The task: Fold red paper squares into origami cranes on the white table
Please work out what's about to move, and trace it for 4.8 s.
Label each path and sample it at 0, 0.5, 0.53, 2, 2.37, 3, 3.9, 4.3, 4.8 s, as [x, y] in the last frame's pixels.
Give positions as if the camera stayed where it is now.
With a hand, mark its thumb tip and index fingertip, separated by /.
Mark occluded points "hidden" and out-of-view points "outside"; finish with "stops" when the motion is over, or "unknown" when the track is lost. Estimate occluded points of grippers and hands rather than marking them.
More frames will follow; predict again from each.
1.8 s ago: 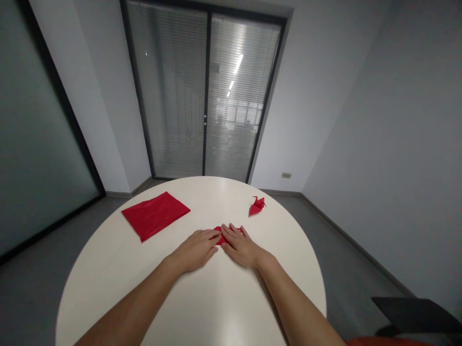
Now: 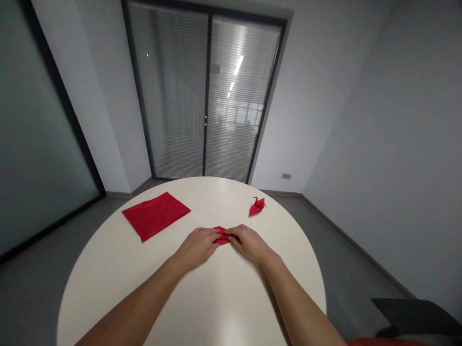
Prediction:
left hand: [219, 243]/[226, 237] [218, 244]/[225, 236] [218, 244]/[224, 236] [213, 235]/[219, 234] [213, 231]/[216, 233] [213, 236]/[218, 228] [217, 241]/[225, 238] [215, 242]/[223, 239] [213, 240]/[221, 242]
right hand: [232, 238]/[223, 234] [235, 235]/[224, 231] [235, 235]/[224, 231] [231, 238]/[224, 232] [231, 234]/[225, 228] [231, 232]/[229, 235] [223, 246]/[219, 233] [228, 239]/[222, 240] [233, 241]/[223, 242]

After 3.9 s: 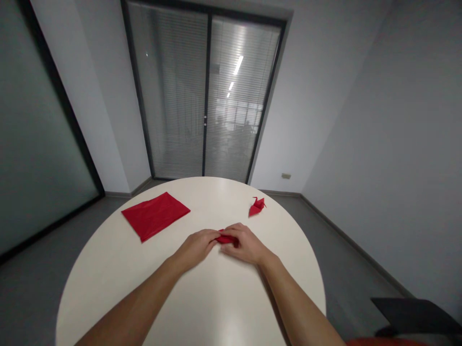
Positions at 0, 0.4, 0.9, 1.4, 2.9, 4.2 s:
right hand: [223, 245]/[219, 233] [228, 239]/[222, 239] [232, 241]/[223, 242] [229, 246]/[225, 247] [235, 237]/[229, 238] [233, 241]/[226, 240]

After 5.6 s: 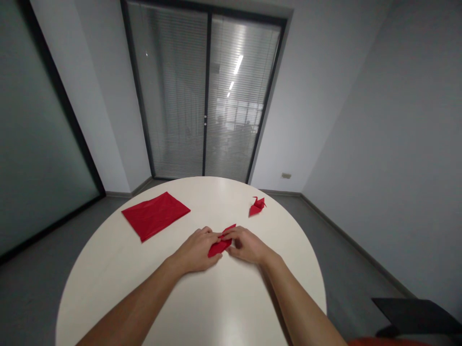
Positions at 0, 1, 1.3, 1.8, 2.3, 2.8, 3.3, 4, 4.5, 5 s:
left hand: [220, 253]/[227, 245] [216, 240]/[219, 242] [217, 241]/[224, 238] [217, 242]/[224, 242] [215, 242]/[222, 241] [220, 257]/[224, 237] unknown
right hand: [230, 248]/[218, 241] [229, 238]/[227, 241] [230, 237]/[226, 238] [226, 244]/[221, 243] [223, 245]/[227, 226] [219, 246]/[221, 228] [225, 239]/[229, 222] [228, 239]/[221, 230] [227, 239]/[219, 235] [225, 241]/[221, 237]

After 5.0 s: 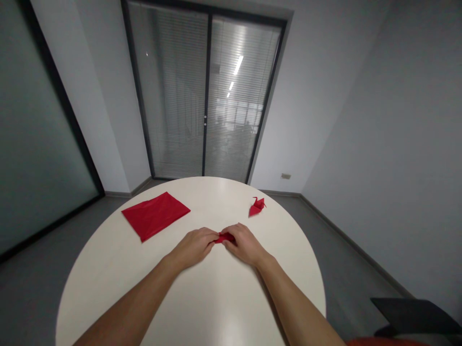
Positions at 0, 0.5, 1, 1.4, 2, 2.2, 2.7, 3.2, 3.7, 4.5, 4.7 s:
left hand: [213, 242]/[222, 240] [213, 241]/[221, 242] [214, 237]/[216, 240] [214, 238]/[218, 241] [214, 238]/[218, 239] [214, 238]/[218, 239] [211, 238]/[215, 243] [212, 241]/[216, 242] [213, 237]/[216, 239] [212, 233]/[216, 232] [214, 234]/[217, 235]

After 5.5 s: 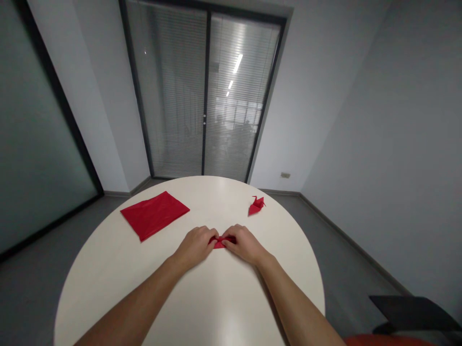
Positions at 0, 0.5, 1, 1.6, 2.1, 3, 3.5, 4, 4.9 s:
partly folded red origami paper: [219, 242] [219, 243] [219, 242] [220, 238] [220, 232] [222, 233] [216, 241] [217, 241] [220, 243]
left hand: [214, 239]/[217, 240] [215, 241]/[217, 243] [214, 242]/[218, 246] [215, 244]/[224, 245] [217, 250]/[223, 234] [217, 257]/[224, 238] [216, 256]/[220, 253] [211, 253]/[223, 241] [216, 248]/[217, 247]
right hand: [225, 242]/[220, 241] [226, 242]/[222, 241] [225, 245]/[222, 245] [227, 242]/[218, 243] [218, 249]/[219, 227] [220, 244]/[223, 224] [227, 242]/[218, 231] [229, 251]/[214, 238] [224, 241]/[220, 242]

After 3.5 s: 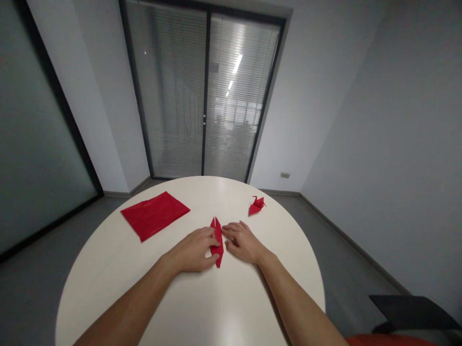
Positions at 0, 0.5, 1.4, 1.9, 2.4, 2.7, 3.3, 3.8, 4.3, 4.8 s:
left hand: [217, 256]/[221, 253] [212, 254]/[225, 241] [217, 249]/[218, 247] [217, 239]/[218, 240] [214, 235]/[218, 226] [213, 237]/[218, 224] [213, 236]/[217, 231] [217, 242]/[215, 222] [216, 238]/[218, 227] [215, 237]/[218, 237]
right hand: [229, 243]/[219, 232] [230, 251]/[216, 238] [225, 242]/[221, 243] [225, 236]/[225, 242] [225, 236]/[222, 228] [225, 236]/[221, 225] [229, 243]/[223, 244] [224, 241]/[225, 218] [225, 240]/[221, 230] [225, 239]/[223, 232]

